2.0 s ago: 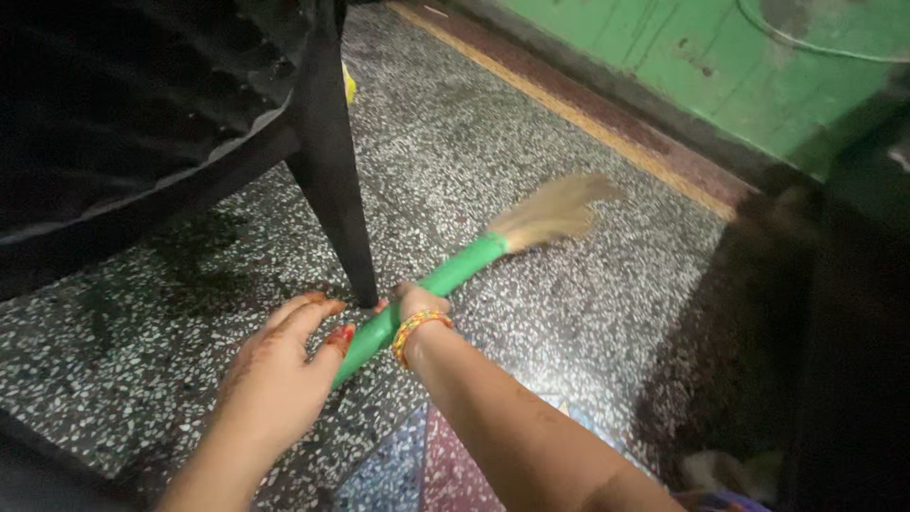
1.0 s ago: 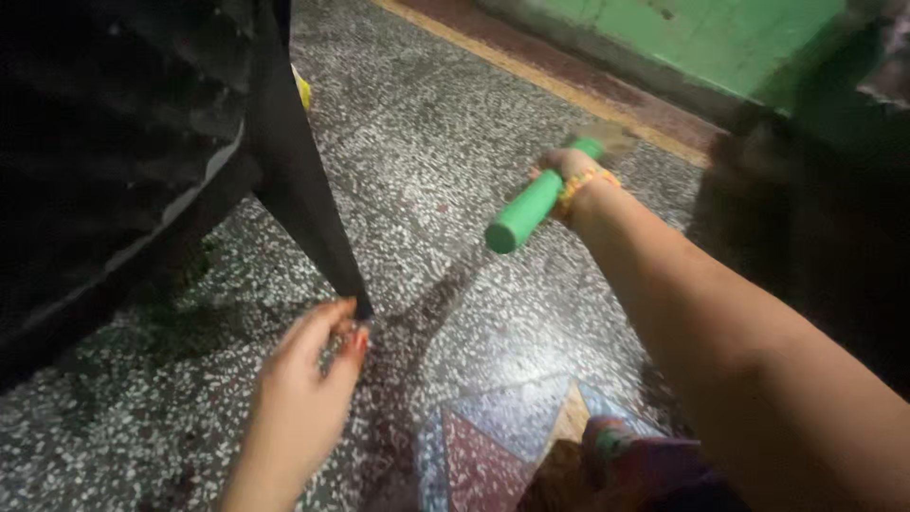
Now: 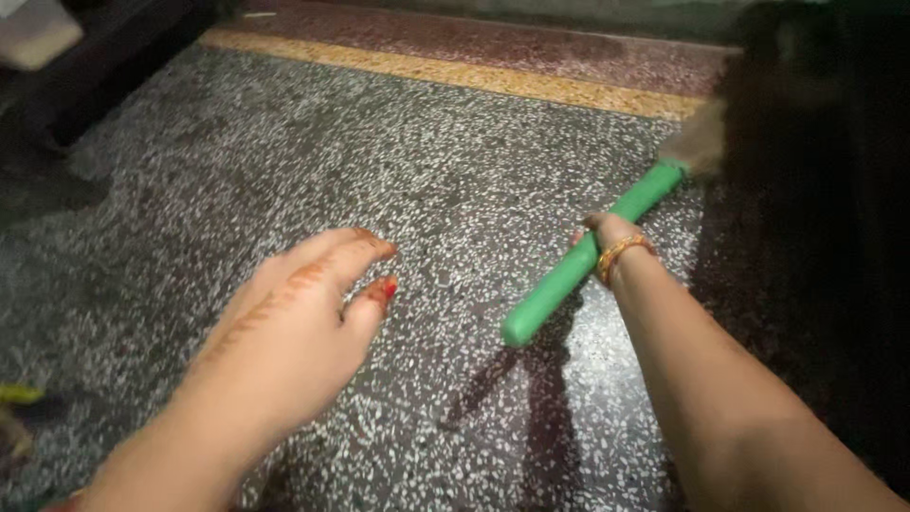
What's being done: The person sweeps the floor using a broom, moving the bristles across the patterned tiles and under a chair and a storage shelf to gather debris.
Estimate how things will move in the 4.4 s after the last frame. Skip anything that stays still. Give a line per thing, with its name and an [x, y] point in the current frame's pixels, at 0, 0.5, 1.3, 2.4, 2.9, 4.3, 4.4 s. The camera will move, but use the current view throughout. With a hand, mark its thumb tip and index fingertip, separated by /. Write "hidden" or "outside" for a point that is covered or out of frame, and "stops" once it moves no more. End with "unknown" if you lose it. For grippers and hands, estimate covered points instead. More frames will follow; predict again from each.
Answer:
grass broom with green handle: [640, 198] [564, 190] [524, 210] [522, 243] [519, 288] [531, 262] [582, 217]
left hand: [380, 286]/[379, 250] [411, 165]/[416, 141] [519, 82]/[522, 60] [362, 270]/[361, 241] [385, 275]/[385, 248] [539, 219]/[536, 199] [527, 233]/[524, 212]
right hand: [589, 217]/[591, 226] [545, 251]/[561, 243] [591, 293]/[588, 269] [670, 345]/[641, 312] [650, 382]/[619, 353] [695, 344]/[648, 278] [718, 337]/[688, 255]

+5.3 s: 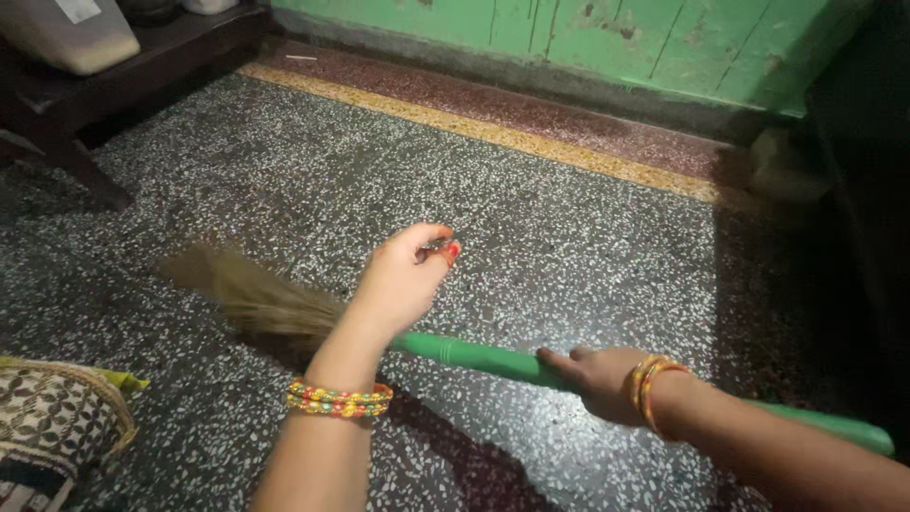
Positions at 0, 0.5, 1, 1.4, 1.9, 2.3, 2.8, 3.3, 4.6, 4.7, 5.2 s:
grass broom with green handle: [455, 351] [601, 238] [698, 270] [473, 276] [454, 287] [398, 260] [402, 249] [415, 232] [504, 207] [476, 214] [459, 182]
left hand: [453, 251]/[448, 234] [436, 258]/[433, 242] [422, 271]/[419, 254] [419, 281]/[418, 263] [427, 263]/[429, 255] [369, 213]/[370, 200] [350, 182]/[356, 171] [377, 189]/[379, 181] [393, 184]/[390, 183] [396, 181]/[392, 181] [385, 201]/[382, 202]
right hand: [586, 386]/[539, 355] [654, 339]/[661, 293] [691, 334]/[705, 321] [578, 355]/[552, 323] [539, 320]/[496, 289] [517, 306]/[483, 275] [483, 295]/[475, 247] [513, 280]/[502, 255] [540, 248]/[541, 238] [524, 253]/[521, 245] [530, 223]/[506, 197]

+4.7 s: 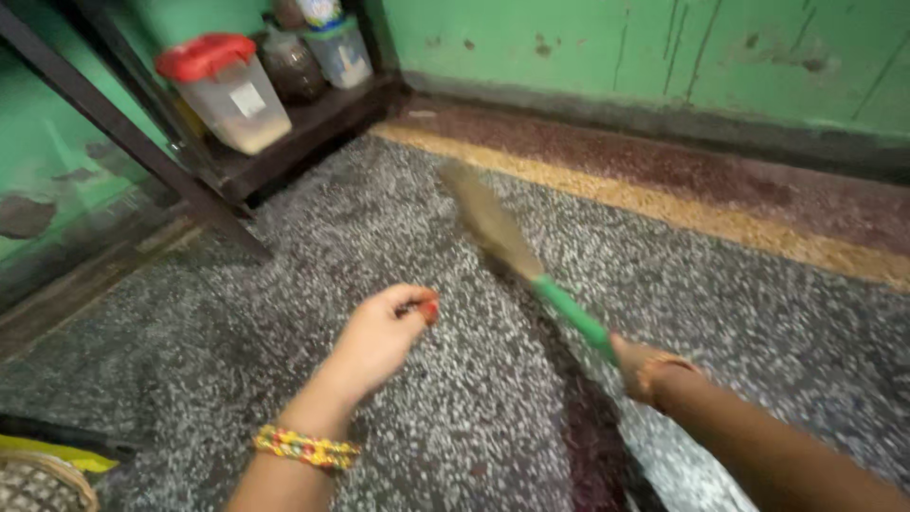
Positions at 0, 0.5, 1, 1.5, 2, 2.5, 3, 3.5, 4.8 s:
grass broom with green handle: [562, 302] [537, 274] [561, 247] [473, 328] [464, 344] [546, 245] [575, 266] [553, 245] [575, 190]
left hand: [434, 311]/[437, 302] [426, 325]/[429, 317] [435, 295]/[441, 292] [502, 278]/[506, 276] [517, 253]/[524, 249] [491, 217]/[500, 217] [549, 176]/[558, 177] [548, 147]/[557, 146] [446, 148]/[457, 148]
right hand: [612, 361]/[614, 345] [619, 338]/[594, 296] [577, 308]/[584, 294] [509, 353]/[500, 343] [512, 350]/[521, 366] [631, 307]/[607, 273] [639, 331]/[641, 328] [681, 299]/[638, 252] [658, 234]/[628, 200]

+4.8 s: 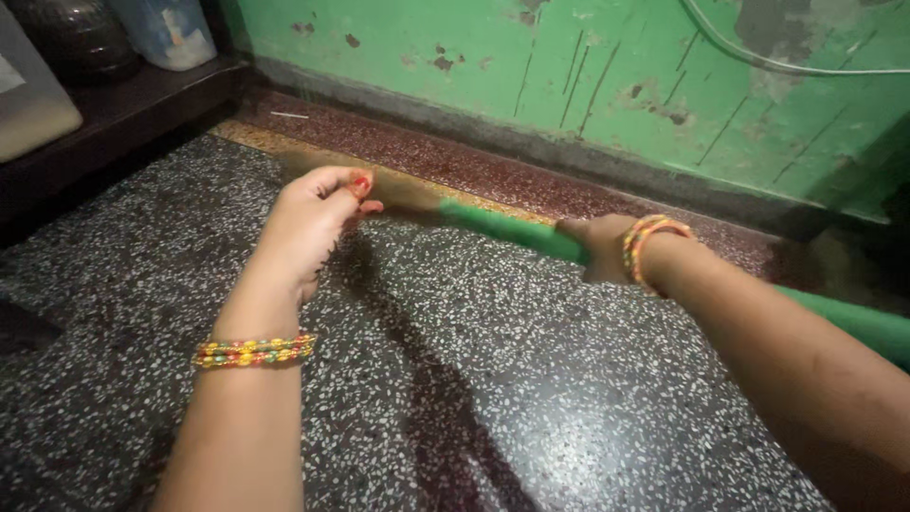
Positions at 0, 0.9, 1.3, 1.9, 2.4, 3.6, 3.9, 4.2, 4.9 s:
grass broom with green handle: [505, 228] [422, 260] [478, 201] [332, 258] [303, 227] [340, 170] [458, 135] [402, 169] [325, 170]
left hand: [364, 181]/[375, 180] [354, 217]/[366, 209] [303, 246]/[315, 235] [274, 215]/[282, 200] [211, 250]/[224, 234] [136, 167]/[147, 161] [189, 158]/[199, 154] [235, 158]/[242, 154] [255, 169]/[263, 171]
right hand: [598, 273]/[557, 237] [519, 298]/[479, 256] [531, 236]/[534, 229] [392, 269]/[369, 252] [400, 233]/[343, 215] [435, 171]/[390, 160] [513, 173]/[503, 157] [451, 199]/[435, 189] [383, 191]/[365, 179]

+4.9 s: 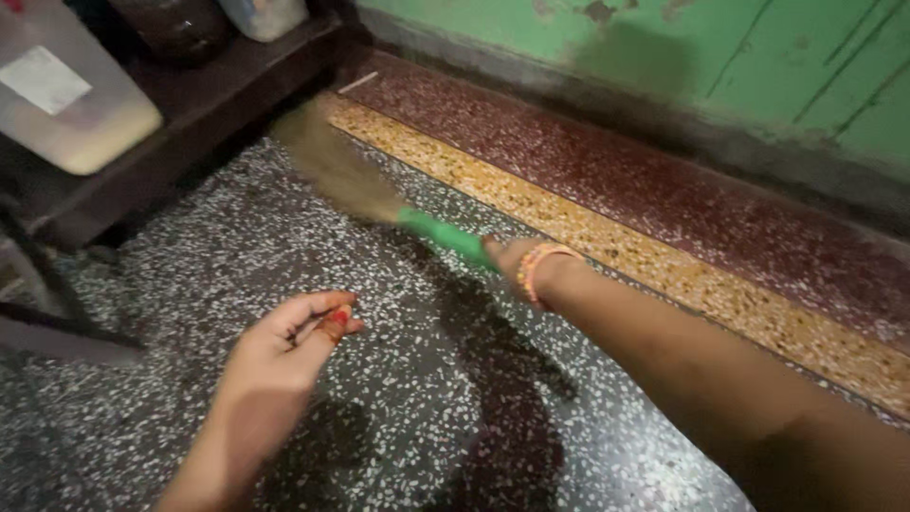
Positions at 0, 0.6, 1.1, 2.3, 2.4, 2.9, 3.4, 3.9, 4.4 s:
grass broom with green handle: [441, 233] [429, 214] [416, 353] [451, 399] [492, 373] [685, 311] [529, 496] [656, 268] [543, 436]
left hand: [338, 321]/[352, 304] [343, 343]/[356, 317] [299, 414]/[312, 378] [434, 422]/[438, 407] [436, 431]/[443, 414] [292, 427]/[304, 412] [257, 400]/[275, 384] [210, 388]/[233, 367] [295, 337]/[315, 324]
right hand: [516, 272]/[492, 243] [496, 264]/[479, 238] [550, 347]/[484, 330] [513, 477]/[488, 391] [547, 445]/[519, 365] [672, 384]/[629, 308] outside/[525, 461] [656, 319]/[662, 249] [609, 454]/[538, 402]

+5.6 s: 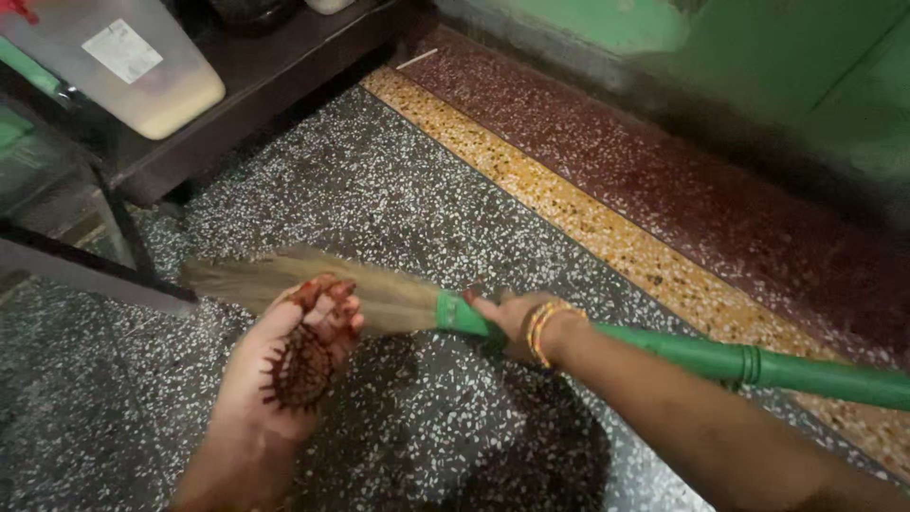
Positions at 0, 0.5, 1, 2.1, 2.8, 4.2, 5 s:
grass broom with green handle: [476, 317] [558, 275] [620, 225] [632, 137] [571, 86] [545, 113] [459, 151]
left hand: [295, 300]/[321, 287] [390, 216]/[416, 209] [609, 69]/[620, 75] outside outside [427, 49]/[436, 42] [411, 179]/[417, 179]
right hand: [515, 349]/[467, 293] [583, 312]/[576, 266] [664, 276]/[625, 200] [675, 177]/[639, 116] [603, 114]/[574, 59] [559, 148]/[554, 93] [485, 179]/[469, 147]

